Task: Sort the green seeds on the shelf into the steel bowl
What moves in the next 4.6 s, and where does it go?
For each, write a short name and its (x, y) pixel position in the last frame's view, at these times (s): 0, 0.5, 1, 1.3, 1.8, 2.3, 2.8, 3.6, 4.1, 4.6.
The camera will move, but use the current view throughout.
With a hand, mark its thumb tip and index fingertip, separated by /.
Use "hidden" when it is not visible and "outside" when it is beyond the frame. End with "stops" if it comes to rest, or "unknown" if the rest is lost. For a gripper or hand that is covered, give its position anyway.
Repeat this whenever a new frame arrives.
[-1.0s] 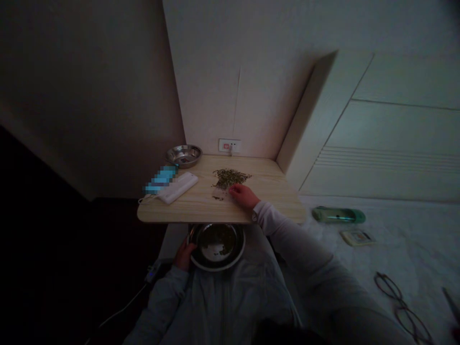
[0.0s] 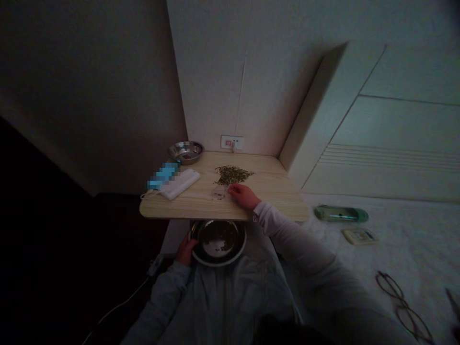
clear plastic scraper: (220, 193) (219, 194) (217, 199) (215, 204) (214, 211) (231, 191) (224, 193) (223, 194) (222, 197) (224, 197)
right hand: (230, 192)/(229, 193) (228, 193)/(227, 195) (226, 197)/(226, 199) (225, 203)/(224, 204) (225, 210)/(224, 211) (239, 189)/(238, 191) (233, 192)/(232, 194) (233, 193)/(232, 194) (232, 196)/(231, 198) (234, 198)/(233, 199)

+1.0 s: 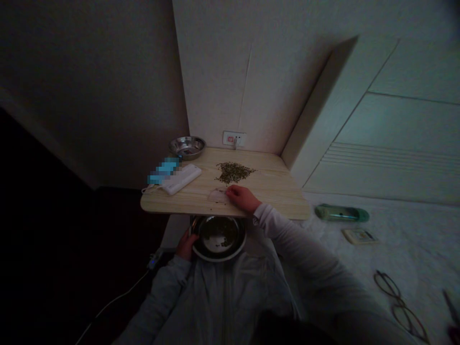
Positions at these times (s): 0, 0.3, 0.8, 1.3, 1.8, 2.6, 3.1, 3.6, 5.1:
clear plastic scraper: (218, 196) (216, 200) (215, 207) (232, 187) (225, 190) (224, 190) (223, 193) (225, 194) (226, 192)
right hand: (227, 194)/(227, 195) (226, 199)/(225, 200) (226, 206)/(225, 207) (240, 186)/(239, 188) (234, 189)/(234, 191) (234, 190)/(233, 191) (233, 193)/(232, 194) (235, 195)/(234, 195) (237, 192)/(235, 193)

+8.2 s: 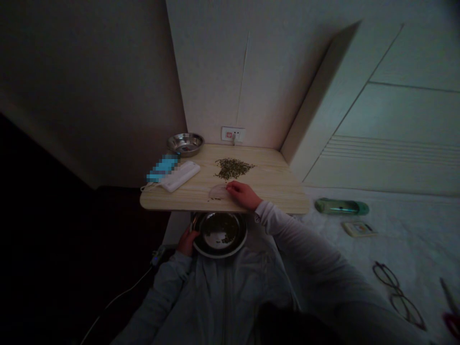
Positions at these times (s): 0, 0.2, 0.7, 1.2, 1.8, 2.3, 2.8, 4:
left hand: (199, 231)/(201, 225) (199, 232)/(202, 226) (199, 231)/(201, 224) (200, 231)/(201, 223) (200, 231)/(202, 223) (199, 231)/(201, 226) (198, 233)/(200, 228) (195, 234)/(195, 235)

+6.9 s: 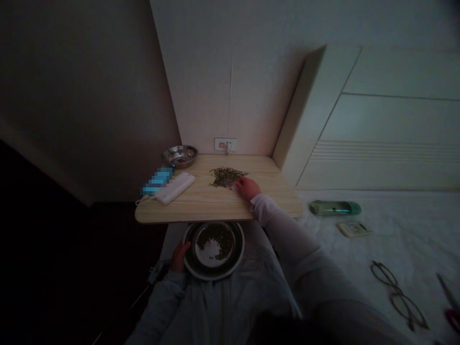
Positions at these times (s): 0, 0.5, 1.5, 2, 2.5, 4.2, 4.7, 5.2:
clear plastic scraper: (229, 183) (237, 185) (236, 182) (235, 184) (231, 183) (234, 211) (235, 190) (230, 193)
large steel bowl: (214, 249) (216, 249) (216, 250) (216, 250) (215, 253) (238, 248) (222, 249) (221, 249)
right hand: (236, 183)/(238, 186) (243, 181)/(241, 182) (242, 180)/(240, 181) (241, 182)/(238, 183) (238, 183)/(236, 184) (245, 213)/(245, 215) (245, 189)/(243, 191) (240, 191)/(238, 194)

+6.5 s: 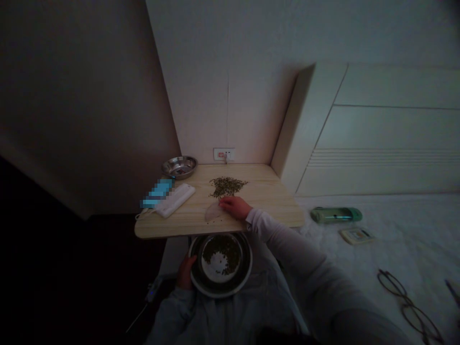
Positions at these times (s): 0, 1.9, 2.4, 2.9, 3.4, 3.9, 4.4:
clear plastic scraper: (213, 211) (227, 213) (222, 215) (236, 194) stops
left hand: (198, 257)/(198, 260) (201, 253)/(205, 250) (202, 252)/(205, 248) (200, 253)/(203, 251) (201, 255)/(201, 255) stops
right hand: (221, 206)/(218, 206) (238, 213)/(238, 215) (234, 215)/(231, 216) (245, 193)/(242, 192) (246, 191)/(245, 193) (246, 191)/(244, 191) (244, 192)/(243, 189)

